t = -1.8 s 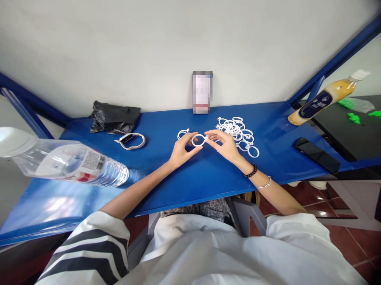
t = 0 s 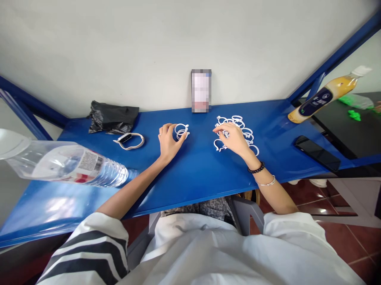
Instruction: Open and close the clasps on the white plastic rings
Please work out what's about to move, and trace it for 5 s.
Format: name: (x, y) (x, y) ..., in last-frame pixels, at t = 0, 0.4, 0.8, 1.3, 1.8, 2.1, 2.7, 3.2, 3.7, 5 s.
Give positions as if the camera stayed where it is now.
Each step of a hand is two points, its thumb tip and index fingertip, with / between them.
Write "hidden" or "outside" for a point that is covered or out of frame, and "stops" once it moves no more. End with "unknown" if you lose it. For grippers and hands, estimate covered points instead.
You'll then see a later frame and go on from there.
white plastic clasp ring: (219, 144) (218, 144) (211, 145) (203, 143) (201, 144) (199, 142) (197, 142) (197, 144) (193, 136) hidden
left hand: (185, 132)/(180, 127) (186, 135)/(181, 130) (191, 137)/(187, 127) (204, 150)/(203, 137) (204, 150)/(204, 138) (202, 148)/(201, 137) (200, 145)/(200, 141) (201, 148)/(201, 144) (197, 141)/(194, 132) (197, 143)/(196, 139)
right hand: (219, 132)/(211, 133) (214, 141)/(210, 143) (211, 139)/(210, 142) (202, 142)/(205, 141) (204, 141)/(201, 144) (206, 136)/(202, 137) (205, 139)/(202, 140) (205, 141)/(204, 142) (212, 138)/(205, 134) (207, 142)/(205, 143)

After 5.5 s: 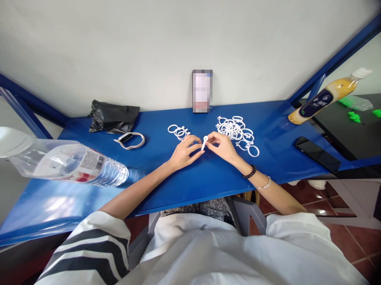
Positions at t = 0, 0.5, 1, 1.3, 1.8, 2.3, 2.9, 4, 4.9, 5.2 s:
white plastic clasp ring: (204, 143) (199, 140) (198, 139) (198, 140) (198, 139) (198, 142) (199, 143) (184, 133) hidden hidden
left hand: (203, 151)/(204, 149) (200, 147)/(200, 147) (200, 145)/(199, 133) (198, 142)/(199, 141) (201, 145)/(197, 131) (203, 147)/(200, 140) (203, 149)/(200, 142) (188, 136)/(184, 127) (201, 147)/(200, 148) (200, 145)/(199, 146)
right hand: (204, 143)/(205, 142) (206, 140)/(201, 136) (205, 141)/(202, 136) (205, 141)/(202, 139) (206, 138)/(204, 136) (206, 140)/(205, 139) (206, 141)/(207, 141) (225, 130)/(222, 131) (207, 135)/(201, 136) (206, 138)/(201, 136)

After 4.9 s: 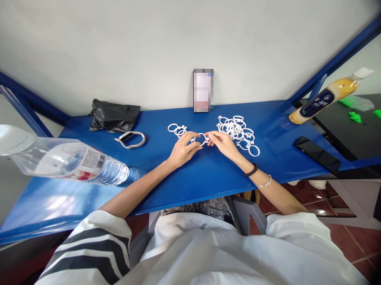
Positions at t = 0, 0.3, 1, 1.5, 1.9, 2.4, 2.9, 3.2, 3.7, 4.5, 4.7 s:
white plastic clasp ring: (201, 139) (198, 139) (198, 141) (197, 142) (196, 144) (196, 145) (196, 144) (192, 136) (191, 139) hidden hidden
left hand: (201, 146)/(201, 147) (200, 145)/(199, 146) (201, 144)/(198, 133) (202, 144)/(198, 142) (201, 146)/(194, 146) (200, 149)/(193, 146) (201, 148)/(196, 147) (196, 140)/(192, 132) (192, 139)/(189, 130) (204, 151)/(203, 133) (203, 149)/(202, 134)
right hand: (208, 135)/(202, 136) (206, 138)/(202, 135) (206, 138)/(205, 137) (206, 139)/(204, 139) (205, 140)/(203, 141) (204, 142)/(205, 143) (205, 141)/(204, 143) (216, 133)/(211, 129) (226, 126)/(223, 128) (207, 135)/(207, 137) (207, 135)/(207, 139)

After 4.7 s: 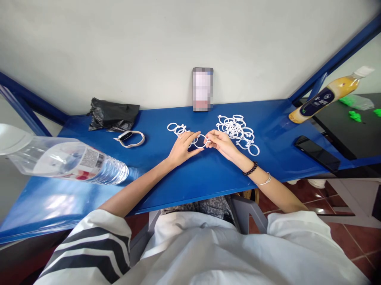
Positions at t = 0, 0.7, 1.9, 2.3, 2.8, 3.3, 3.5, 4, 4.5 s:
white plastic clasp ring: (200, 140) (197, 141) (196, 146) (196, 147) (194, 139) (190, 137) (190, 137) hidden hidden
white plastic clasp ring: hidden hidden hidden hidden hidden hidden hidden (225, 122) (203, 136)
left hand: (203, 149)/(202, 133) (202, 147)/(196, 138) (201, 149)/(197, 147) (201, 151)/(196, 147) (198, 142)/(196, 137) (193, 139)/(190, 129) (193, 139)/(191, 130) (193, 139)/(194, 133) (200, 142)/(198, 136)
right hand: (207, 134)/(207, 138) (205, 137)/(202, 136) (204, 141)/(203, 143) (204, 142)/(204, 144) (207, 135)/(203, 136) (220, 133)/(216, 129) (222, 131)/(216, 127) (231, 118)/(224, 115) (206, 135)/(204, 130)

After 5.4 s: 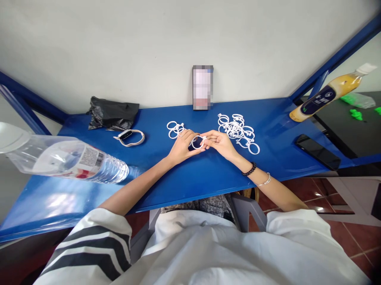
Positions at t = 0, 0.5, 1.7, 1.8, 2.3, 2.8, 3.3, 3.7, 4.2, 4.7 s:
white plastic clasp ring: (198, 142) (197, 142) (193, 143) (193, 141) (190, 134) (190, 134) hidden hidden hidden hidden
white plastic clasp ring: hidden hidden hidden hidden hidden hidden (211, 130) (205, 138) (201, 143) (194, 145)
white plastic clasp ring: hidden hidden hidden hidden hidden hidden (214, 137) (208, 146) (208, 146) (214, 143)
left hand: (205, 149)/(201, 137) (204, 146)/(199, 141) (199, 143)/(194, 146) (199, 141)/(194, 144) (195, 138)/(190, 130) (193, 137)/(190, 127) (197, 140)/(200, 130) (201, 144)/(203, 130) (200, 143)/(201, 143) (194, 137)/(195, 140)
right hand: (203, 141)/(200, 137) (204, 138)/(202, 138) (202, 141)/(203, 144) (202, 139)/(203, 143) (214, 132)/(209, 130) (221, 131)/(218, 132) (214, 128)/(208, 127) (209, 131)/(207, 131) (211, 128)/(205, 133) (204, 143)/(203, 139)

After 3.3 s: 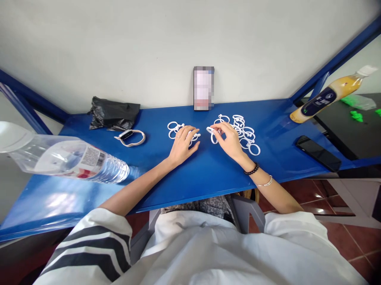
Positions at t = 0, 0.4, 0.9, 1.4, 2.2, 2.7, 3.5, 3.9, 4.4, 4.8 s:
white plastic clasp ring: (212, 131) (205, 139) (202, 144) (195, 146) (198, 143) (197, 143) (196, 146) (196, 139) (189, 133) (189, 128)
white plastic clasp ring: (214, 138) (208, 147) (208, 147) (215, 143) (215, 146) (215, 146) (215, 146) (215, 146) (213, 145) (211, 141)
left hand: (198, 141)/(201, 131) (202, 145)/(204, 131) (200, 144)/(201, 144) (195, 138)/(196, 141) (202, 147)/(201, 140) (200, 147)/(198, 145) (201, 147)/(198, 149) (201, 143)/(197, 136) (194, 137)/(189, 130) (198, 140)/(195, 129)
right hand: (215, 129)/(209, 128) (210, 132)/(207, 131) (212, 129)/(206, 134) (205, 143)/(204, 140) (205, 140)/(206, 140) (204, 140)/(204, 140) (204, 142)/(206, 145) (209, 134)/(205, 134) (211, 147)/(203, 140) (207, 141)/(202, 136)

